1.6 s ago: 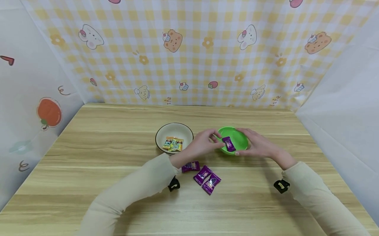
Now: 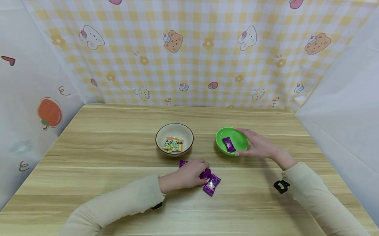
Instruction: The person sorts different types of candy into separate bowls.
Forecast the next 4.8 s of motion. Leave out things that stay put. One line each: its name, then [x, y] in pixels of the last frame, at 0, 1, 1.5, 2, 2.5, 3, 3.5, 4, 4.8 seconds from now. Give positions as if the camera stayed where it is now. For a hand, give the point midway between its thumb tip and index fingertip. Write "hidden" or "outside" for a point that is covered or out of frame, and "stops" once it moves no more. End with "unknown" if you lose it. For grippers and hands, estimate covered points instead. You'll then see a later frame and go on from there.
purple candy packet: [204, 174] [205, 169] [212, 163] [217, 156] [223, 147] [226, 139] [234, 145] stops
left hand: [206, 178] [208, 172] [215, 165] [221, 157] [226, 148] [229, 139] [230, 137] [224, 141] [214, 176]

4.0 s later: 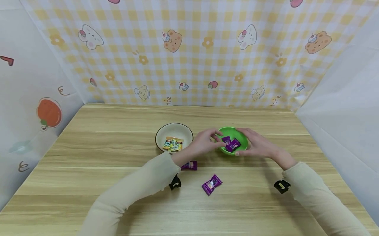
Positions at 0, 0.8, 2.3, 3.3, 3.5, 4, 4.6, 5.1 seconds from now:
purple candy packet: [212, 184] [212, 184] [213, 184] [210, 180] [211, 174] [217, 160] [223, 145] [228, 141]
left hand: [223, 141] [214, 176] [215, 185] [213, 178] [215, 172] [220, 157] [225, 142] [229, 136]

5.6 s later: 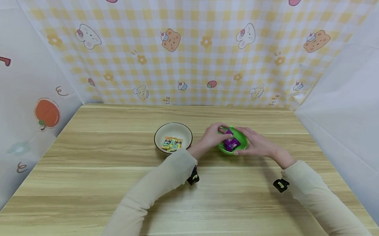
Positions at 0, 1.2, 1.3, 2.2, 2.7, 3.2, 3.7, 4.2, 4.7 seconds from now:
purple candy packet: [229, 138] [229, 146] stops
purple candy packet: [188, 165] [188, 165] [188, 165] [187, 167] [191, 174] [194, 177] [197, 178] [206, 171] [217, 154]
left hand: [229, 132] [212, 155] [209, 158] [193, 168] [193, 172] [195, 175] [199, 176] [208, 168] [219, 150]

